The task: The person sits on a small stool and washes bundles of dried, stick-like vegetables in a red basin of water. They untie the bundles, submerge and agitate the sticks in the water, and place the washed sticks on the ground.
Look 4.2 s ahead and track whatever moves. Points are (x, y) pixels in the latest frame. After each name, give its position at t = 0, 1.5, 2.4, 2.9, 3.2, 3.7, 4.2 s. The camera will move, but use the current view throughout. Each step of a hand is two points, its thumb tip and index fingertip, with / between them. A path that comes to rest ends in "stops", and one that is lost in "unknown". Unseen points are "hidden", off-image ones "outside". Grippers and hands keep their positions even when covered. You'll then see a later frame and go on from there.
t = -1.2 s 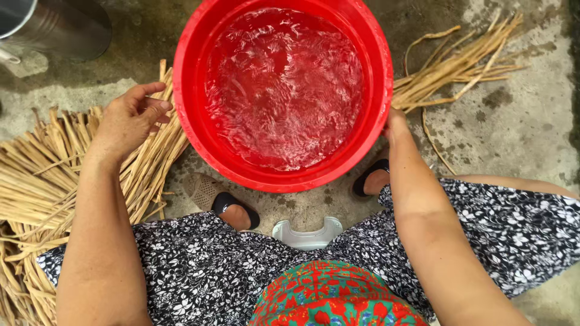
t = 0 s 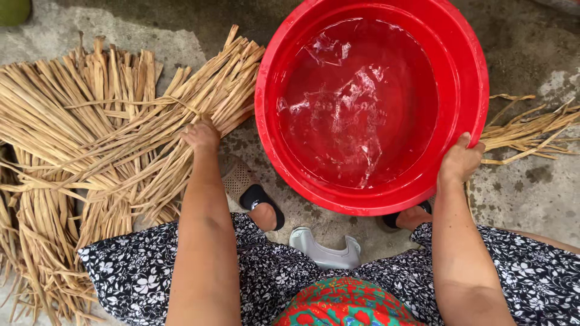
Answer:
small bunch of dried stalks: hidden (418, 84) (370, 99) (370, 132) (367, 89) (371, 144) (350, 96)
left hand: (220, 126)/(201, 110) (312, 116)/(317, 97) (357, 118)/(345, 125) (305, 148)/(306, 141) (314, 121)/(319, 110) (343, 169)/(344, 154) (323, 134)/(317, 134)
right hand: (468, 131)/(471, 139) (389, 127)/(394, 124) (336, 110)/(322, 106) (473, 106)/(452, 96) (416, 93)/(370, 97) (442, 107)/(432, 96) (342, 103)/(317, 97)

